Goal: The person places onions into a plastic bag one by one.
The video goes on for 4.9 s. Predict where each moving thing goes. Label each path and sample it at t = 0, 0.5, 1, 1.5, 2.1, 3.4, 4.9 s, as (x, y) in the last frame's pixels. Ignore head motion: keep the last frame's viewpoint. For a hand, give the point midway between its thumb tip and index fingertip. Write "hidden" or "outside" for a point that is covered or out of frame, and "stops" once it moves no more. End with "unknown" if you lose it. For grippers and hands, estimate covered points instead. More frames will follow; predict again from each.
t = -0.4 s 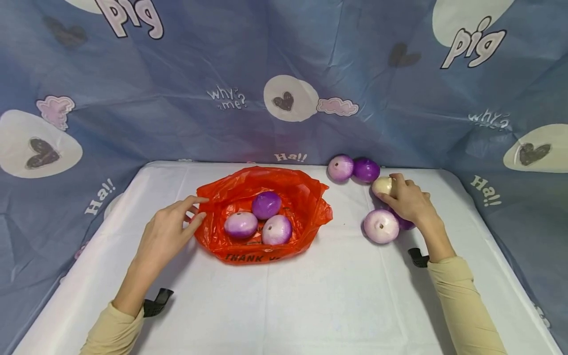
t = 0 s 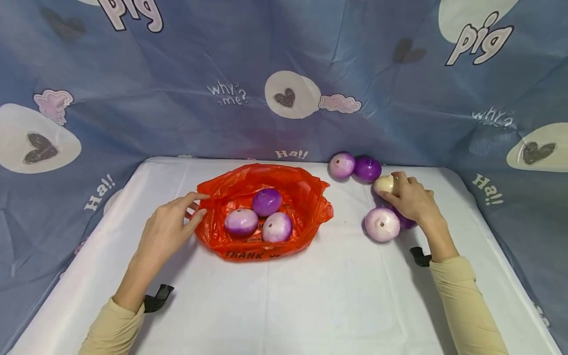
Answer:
white onion: (388, 185) (389, 181) (385, 175) (362, 169) (343, 168) (290, 183) (245, 193)
right hand: (380, 182) (383, 178) (380, 174) (356, 169) (338, 171) (284, 186) (236, 194)

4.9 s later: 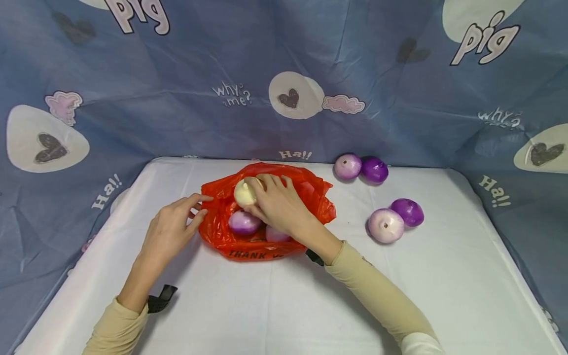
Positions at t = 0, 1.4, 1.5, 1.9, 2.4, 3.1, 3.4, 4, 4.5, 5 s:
right hand: (240, 194) (239, 198) (240, 196) (254, 181) (299, 162) (348, 155) (361, 154) (377, 165) (382, 185) (382, 193)

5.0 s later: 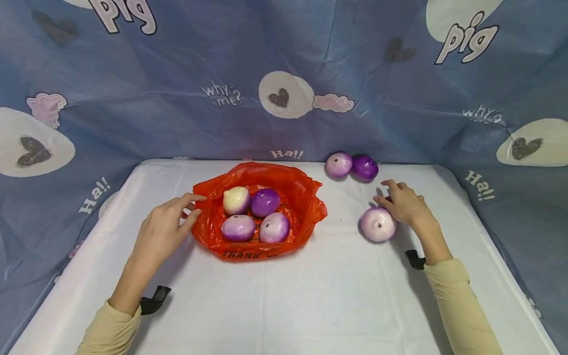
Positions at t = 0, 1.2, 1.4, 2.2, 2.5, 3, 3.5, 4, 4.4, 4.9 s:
dark purple onion: hidden (396, 207) (396, 208) (398, 209) (394, 201) (386, 188) (372, 179) (357, 179) (342, 173) (307, 183)
right hand: (372, 190) (376, 205) (378, 208) (382, 215) (381, 202) (371, 187) (359, 180) (344, 180) (330, 176) (295, 185)

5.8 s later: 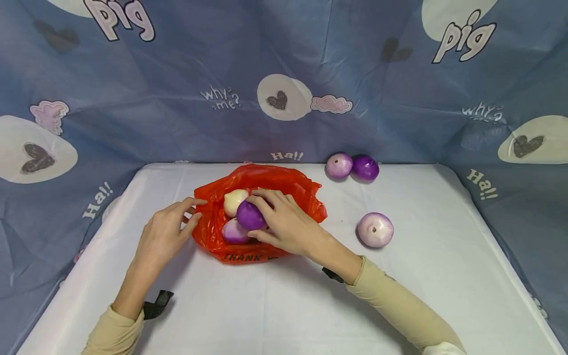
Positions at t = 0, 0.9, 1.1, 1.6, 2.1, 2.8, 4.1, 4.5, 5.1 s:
pale purple and white onion: (375, 230) (375, 230) (375, 230) (375, 230) (375, 230) (375, 230) (375, 230) (371, 228) (363, 222)
right hand: (242, 216) (247, 216) (247, 216) (254, 211) (282, 196) (314, 192) (346, 224) (347, 229) (343, 222)

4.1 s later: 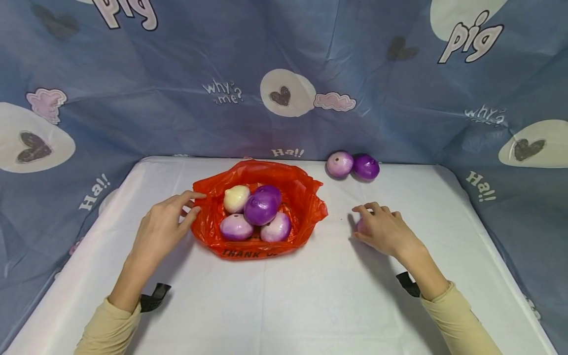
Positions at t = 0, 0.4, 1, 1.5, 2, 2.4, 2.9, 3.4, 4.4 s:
pale purple and white onion: (373, 228) (372, 227) (364, 221) (358, 215) (360, 217) (358, 211) (353, 197) (351, 183) (324, 173)
right hand: (346, 222) (346, 228) (343, 220) (340, 217) (346, 220) (343, 213) (338, 199) (337, 185) (310, 175)

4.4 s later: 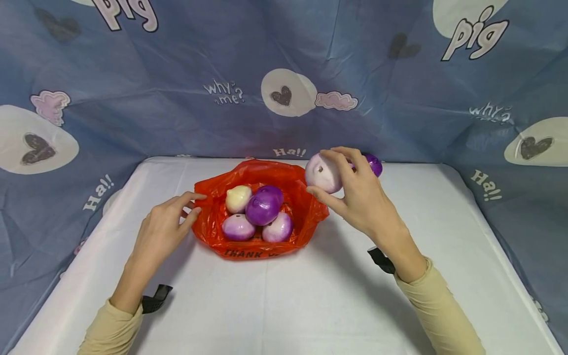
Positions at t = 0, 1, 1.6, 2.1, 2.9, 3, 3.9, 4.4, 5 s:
pale purple and white onion: (325, 173) (272, 177) (261, 175) (254, 173) stops
right hand: (311, 175) (254, 179) (243, 176) (249, 183) (256, 180) (259, 179) (297, 160) (327, 159) (345, 159)

